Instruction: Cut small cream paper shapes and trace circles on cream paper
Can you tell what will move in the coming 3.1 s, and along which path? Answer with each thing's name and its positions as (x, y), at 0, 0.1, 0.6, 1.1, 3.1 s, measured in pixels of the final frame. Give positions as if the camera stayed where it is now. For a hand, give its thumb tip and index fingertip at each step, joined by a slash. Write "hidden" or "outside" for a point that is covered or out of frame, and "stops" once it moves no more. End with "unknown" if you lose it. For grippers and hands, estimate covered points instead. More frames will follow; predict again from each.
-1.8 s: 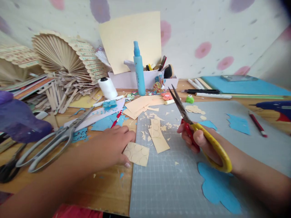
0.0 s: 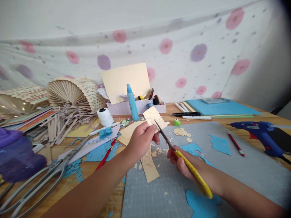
small cream paper with traced circles: (154, 118) (154, 118) (153, 119) (153, 118) (164, 126)
left hand: (158, 126)/(158, 133) (158, 126)/(157, 133) (157, 126)/(158, 133) (157, 126)/(158, 133) (168, 135)/(163, 146)
right hand: (173, 159)/(169, 164) (173, 160)/(169, 163) (168, 160)/(172, 164) (165, 157)/(174, 162) (170, 163)/(169, 160)

